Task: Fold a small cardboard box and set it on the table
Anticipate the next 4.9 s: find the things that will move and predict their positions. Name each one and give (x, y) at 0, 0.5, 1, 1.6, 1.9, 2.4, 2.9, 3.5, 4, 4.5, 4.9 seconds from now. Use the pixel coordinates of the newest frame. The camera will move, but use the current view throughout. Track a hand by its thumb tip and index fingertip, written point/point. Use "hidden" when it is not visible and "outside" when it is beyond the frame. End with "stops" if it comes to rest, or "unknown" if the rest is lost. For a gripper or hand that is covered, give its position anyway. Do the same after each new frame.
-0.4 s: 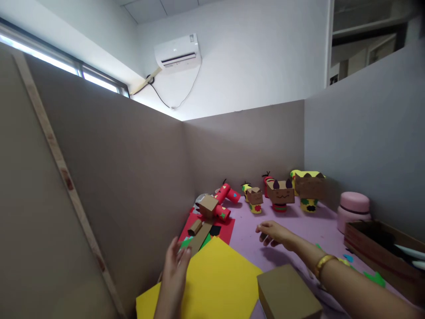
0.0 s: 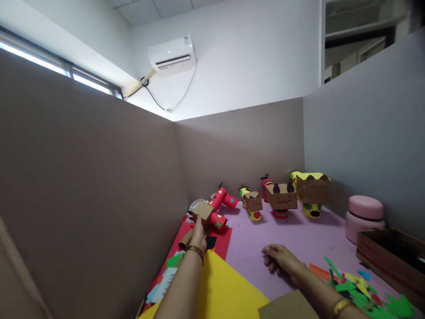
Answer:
red toy animal with cardboard head: (219, 209) (220, 206) (221, 205) (236, 202) (237, 202) (237, 201) (236, 200) (236, 201) (239, 204) stops
small cardboard box: (289, 308) (289, 308) (289, 308) (289, 308) (289, 308) (289, 308) (289, 308) (289, 308) (289, 308) outside (282, 301)
right hand: (261, 246)/(261, 254) (265, 249)/(263, 253) (265, 248)/(263, 253) (264, 247)/(262, 252) (264, 247)/(262, 252) (264, 247)/(262, 253) (264, 248)/(262, 254) (263, 247)/(262, 253) (261, 241)/(262, 250) (328, 295)/(314, 287) outside

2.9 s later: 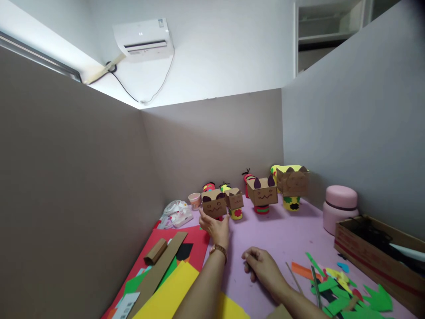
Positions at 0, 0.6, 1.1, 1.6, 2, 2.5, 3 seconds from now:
small cardboard box: (280, 313) (280, 313) (280, 313) outside (254, 303) (274, 301) outside
left hand: (220, 211)/(206, 205) (218, 211)/(207, 203) (200, 231)/(186, 223) outside/(236, 314) outside/(231, 285) outside/(257, 273) outside/(258, 312)
right hand: (245, 255)/(243, 261) (244, 254)/(242, 261) (242, 247)/(242, 257) outside/(301, 306) outside outside outside

